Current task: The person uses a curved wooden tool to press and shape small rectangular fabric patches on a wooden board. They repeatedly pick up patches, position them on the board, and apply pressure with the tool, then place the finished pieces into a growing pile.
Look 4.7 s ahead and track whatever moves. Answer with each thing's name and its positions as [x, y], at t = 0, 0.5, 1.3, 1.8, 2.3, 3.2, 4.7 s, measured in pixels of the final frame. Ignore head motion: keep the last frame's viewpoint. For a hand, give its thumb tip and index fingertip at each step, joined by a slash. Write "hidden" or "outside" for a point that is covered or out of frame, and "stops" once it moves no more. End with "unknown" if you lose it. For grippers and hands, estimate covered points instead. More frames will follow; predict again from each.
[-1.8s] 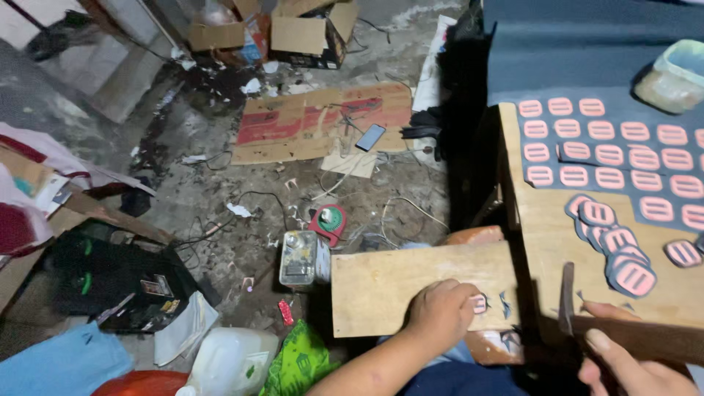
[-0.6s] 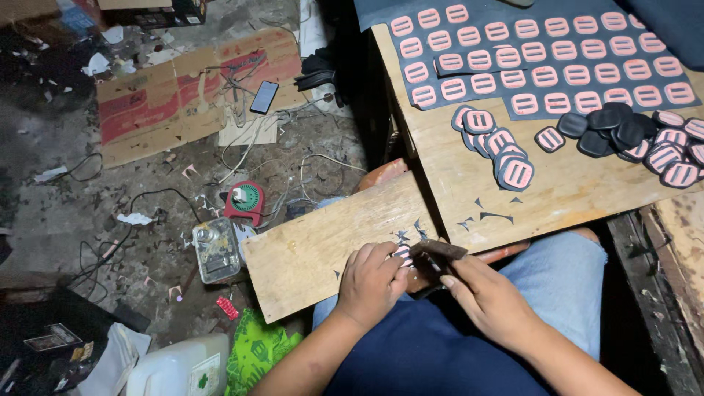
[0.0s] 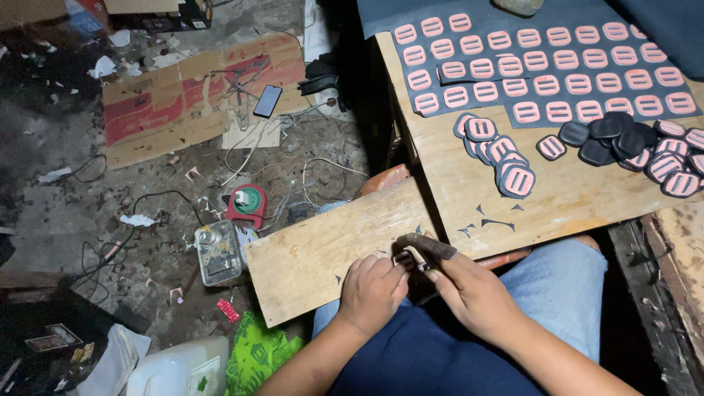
left hand: [406, 280]/[402, 274] [400, 279]/[399, 271] [410, 276]/[400, 255] [409, 281]/[402, 265] [406, 279]/[401, 267] [408, 276]/[400, 268] [412, 275]/[400, 258]
right hand: [434, 278]/[428, 253] [432, 271]/[436, 266] [443, 281]/[445, 272] [432, 284]/[439, 282] [442, 275]/[436, 257] [442, 276]/[435, 253] [437, 288]/[434, 270]

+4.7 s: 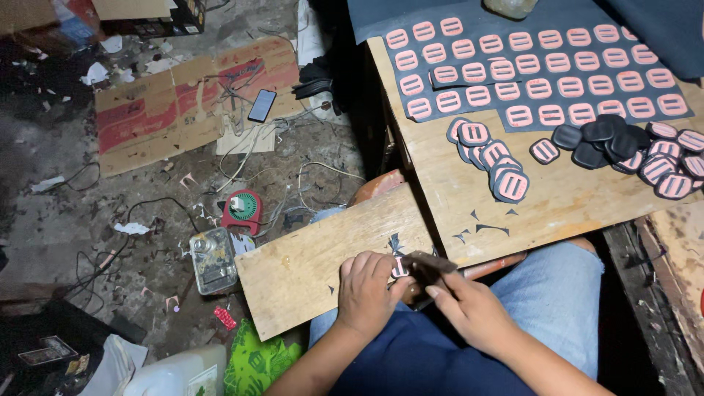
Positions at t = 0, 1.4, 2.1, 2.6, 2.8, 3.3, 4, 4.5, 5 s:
wooden-handled hammer with curved metal head: [436, 276] [505, 270] [507, 268] [501, 251] [511, 254] [514, 255] [514, 255] [502, 248] [501, 248]
pink buckle patch with dark fabric backing: [398, 267] [418, 243] [419, 239] [423, 244] [428, 250] [439, 260] hidden hidden hidden
left hand: [408, 281]/[395, 264] [421, 245]/[419, 236] [419, 237]/[414, 232] [411, 255]/[417, 247] [414, 261]/[422, 253] [423, 265]/[432, 260] [403, 265]/[407, 239] [394, 251]/[386, 245] [394, 263]/[391, 246]
right hand: [434, 294]/[431, 276] [509, 240]/[491, 242] [517, 241]/[497, 236] [487, 260]/[491, 226] [481, 255]/[489, 225] [461, 262]/[456, 242] [556, 204]/[564, 190] [488, 267]/[501, 233] [489, 259]/[497, 230]

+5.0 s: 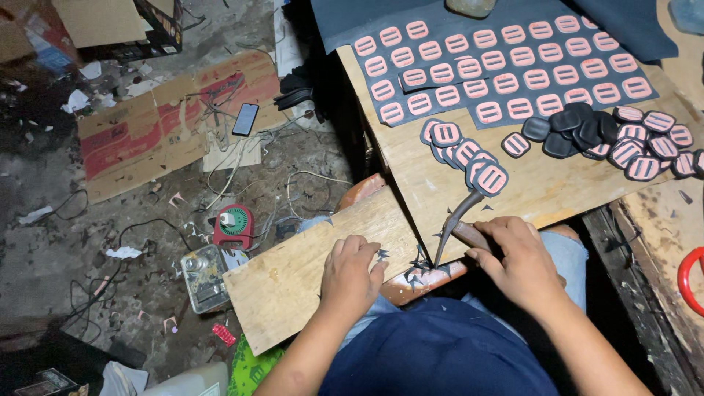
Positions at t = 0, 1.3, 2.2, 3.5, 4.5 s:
wooden-handled hammer with curved metal head: [484, 243] [482, 243] [486, 234] [464, 244] [395, 128]
pink buckle patch with dark fabric backing: [491, 178] [491, 178] [457, 221] [387, 164] [388, 165]
left hand: [382, 266]/[377, 250] [416, 295]/[411, 289] [420, 263]/[415, 240] [391, 160]/[390, 159] [388, 159]/[386, 161]
right hand: [473, 254]/[479, 226] [471, 252]/[476, 226] [465, 231]/[470, 223] [452, 232]/[448, 219] [404, 159]/[416, 139]

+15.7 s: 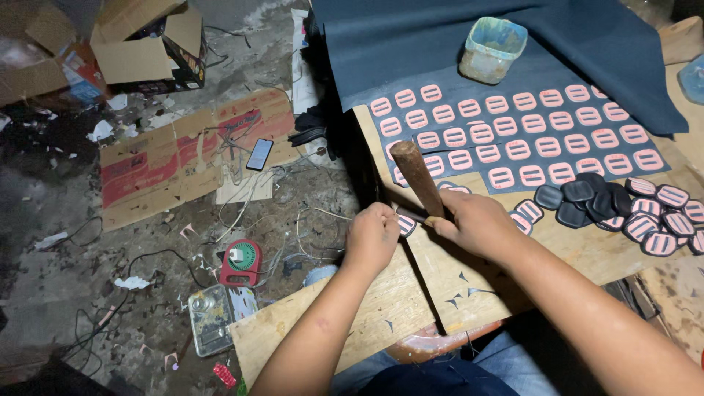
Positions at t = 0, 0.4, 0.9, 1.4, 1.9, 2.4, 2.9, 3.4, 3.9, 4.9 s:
wooden-handled hammer with curved metal head: [421, 186] [415, 184] [414, 181] [414, 183] [420, 189] [508, 325] [473, 344] [452, 336] [441, 340] [437, 334]
pink buckle patch with dark fabric backing: [405, 225] [405, 226] [405, 225] [406, 224] [405, 225] [402, 318] [399, 330] [396, 333] [396, 333] [391, 330]
left hand: [393, 218]/[392, 217] [398, 219]/[396, 220] [402, 223]/[402, 217] [401, 222]/[399, 219] [400, 220]/[388, 211] [396, 309]/[395, 306] [399, 347]/[398, 335] [398, 351]/[397, 337] [398, 350]/[400, 336] [398, 344]/[393, 333]
right hand: [433, 225]/[436, 202] [428, 223]/[429, 199] [426, 220]/[430, 201] [426, 220]/[424, 197] [438, 222]/[440, 204] [504, 325]/[482, 285] [479, 383]/[463, 316] [439, 346]/[436, 330] [426, 347]/[424, 332] [436, 350]/[426, 311]

